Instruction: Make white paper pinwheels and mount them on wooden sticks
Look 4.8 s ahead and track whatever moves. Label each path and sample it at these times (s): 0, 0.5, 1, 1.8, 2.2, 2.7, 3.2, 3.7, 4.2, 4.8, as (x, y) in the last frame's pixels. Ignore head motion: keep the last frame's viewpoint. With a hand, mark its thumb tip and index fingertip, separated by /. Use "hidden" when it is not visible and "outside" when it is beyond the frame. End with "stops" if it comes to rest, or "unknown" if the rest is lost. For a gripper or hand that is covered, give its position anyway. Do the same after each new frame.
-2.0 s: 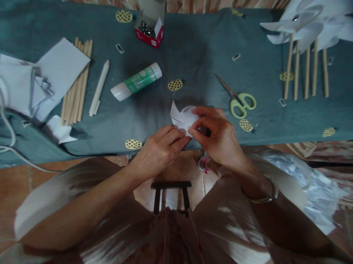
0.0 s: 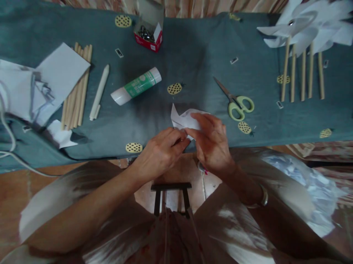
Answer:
right hand: (194, 137)/(185, 135) (197, 137)/(185, 134) (207, 127)/(209, 117) (208, 121)/(208, 121) (208, 122)/(207, 124) (200, 131)/(192, 127) (199, 130)/(189, 128) (196, 131)/(190, 128) stops

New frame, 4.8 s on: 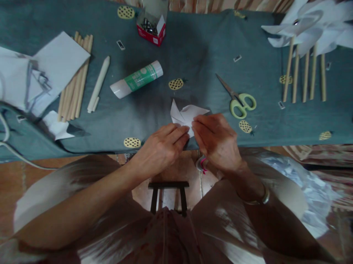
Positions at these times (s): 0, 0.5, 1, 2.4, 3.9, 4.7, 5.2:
right hand: (195, 130)/(189, 127) (195, 129)/(190, 126) (214, 114)/(208, 114) (200, 100)/(194, 96) (192, 120)/(189, 124) (196, 114)/(190, 110) (205, 114)/(192, 112)

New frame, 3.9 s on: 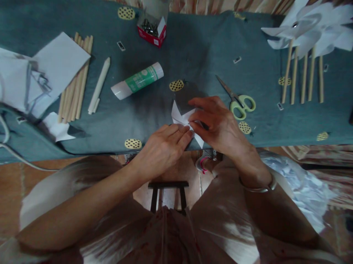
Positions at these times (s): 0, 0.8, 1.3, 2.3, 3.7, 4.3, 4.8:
white paper pinwheel without a stick: (186, 122) (189, 123) (189, 122) (188, 120) (188, 114) (192, 118) (193, 127)
left hand: (187, 142)/(191, 135) (186, 142)/(191, 135) (187, 140)/(191, 135) (185, 142)/(187, 137) (170, 115)/(168, 87) (182, 113)/(185, 116) (183, 99)/(188, 115)
right hand: (193, 122)/(189, 125) (196, 116)/(191, 112) (206, 116)/(192, 114) (194, 138)/(180, 130) (206, 119)/(200, 119) (207, 131)/(198, 129) (209, 136)/(207, 118)

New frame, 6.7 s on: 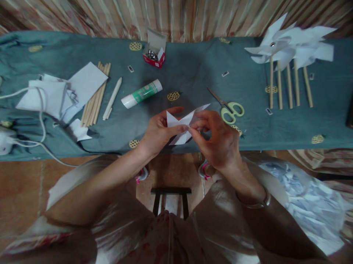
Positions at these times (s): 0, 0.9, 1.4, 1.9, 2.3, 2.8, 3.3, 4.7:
left hand: (190, 128)/(184, 112) (184, 121)/(182, 112) (188, 124)/(187, 118) (185, 124)/(181, 113) (185, 125)/(181, 111) (184, 127)/(181, 113) stops
right hand: (190, 128)/(190, 115) (202, 122)/(202, 112) (204, 116)/(203, 114) (197, 125)/(189, 125) (197, 125)/(189, 125) (194, 128)/(186, 128) (193, 131)/(183, 129) (193, 134)/(181, 130)

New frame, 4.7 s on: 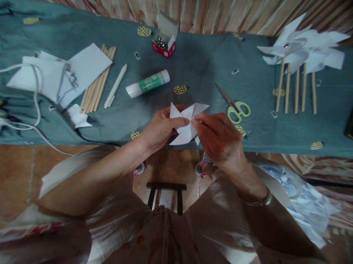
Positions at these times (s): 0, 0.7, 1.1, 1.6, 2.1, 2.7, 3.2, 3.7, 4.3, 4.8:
white paper pinwheel without a stick: (189, 122) (193, 118) (192, 120) (191, 120) (190, 119) (189, 116) (191, 120) (192, 120) (191, 120) (188, 107)
left hand: (190, 123)/(188, 110) (192, 119)/(188, 102) (195, 122)/(189, 100) (194, 122)/(189, 104) (191, 119)/(186, 103) (190, 117)/(187, 102) (193, 121)/(188, 102) (192, 122)/(188, 105) (193, 122)/(188, 104) (190, 106)/(184, 91)
right hand: (199, 129)/(187, 125) (202, 117)/(201, 107) (191, 123)/(197, 110) (192, 123)/(198, 112) (189, 122)/(196, 111) (186, 125)/(192, 114) (192, 120)/(197, 108) (192, 120)/(197, 110) (190, 120)/(199, 114) (188, 117)/(190, 105)

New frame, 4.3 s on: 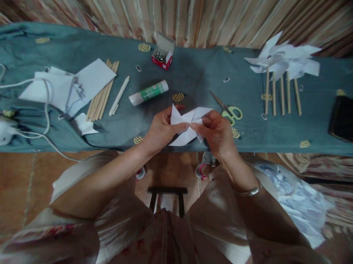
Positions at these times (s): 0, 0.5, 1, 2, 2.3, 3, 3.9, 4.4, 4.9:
white paper pinwheel without a stick: (189, 125) (186, 113) (183, 109) (141, 88) (123, 83) (115, 84) (118, 82) (113, 67) (109, 62)
left hand: (191, 126)/(186, 110) (188, 113)/(182, 99) (186, 109)/(179, 97) (138, 83)/(131, 75) (117, 77)/(114, 69) (109, 78)/(108, 70) (110, 76)/(108, 64) (108, 59)/(98, 37) (102, 54)/(96, 38)
right hand: (188, 125)/(196, 119) (186, 122)/(188, 112) (181, 118)/(185, 111) (157, 102)/(161, 102) (170, 86)/(171, 88) (163, 59)/(162, 62) (162, 49)/(167, 55) (172, 63)/(178, 68) (155, 41)/(158, 47)

